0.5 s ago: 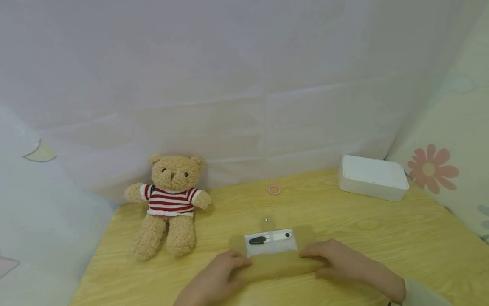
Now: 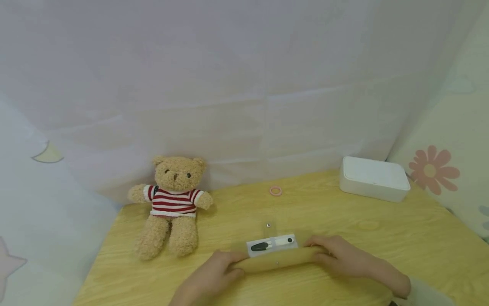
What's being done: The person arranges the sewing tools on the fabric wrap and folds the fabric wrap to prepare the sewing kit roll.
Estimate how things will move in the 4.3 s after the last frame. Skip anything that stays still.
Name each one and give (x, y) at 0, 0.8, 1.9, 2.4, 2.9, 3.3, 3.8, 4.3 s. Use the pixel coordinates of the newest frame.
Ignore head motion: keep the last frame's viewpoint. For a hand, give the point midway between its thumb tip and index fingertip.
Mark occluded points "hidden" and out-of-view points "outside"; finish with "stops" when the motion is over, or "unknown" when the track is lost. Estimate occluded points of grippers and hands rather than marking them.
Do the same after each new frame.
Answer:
tan fabric wrap with snap tab: (275, 255) (277, 268) stops
left hand: (244, 266) (237, 263) (265, 260) (260, 249) (262, 248) (263, 252) stops
right hand: (301, 253) (302, 252) (275, 257) (272, 255) (271, 252) stops

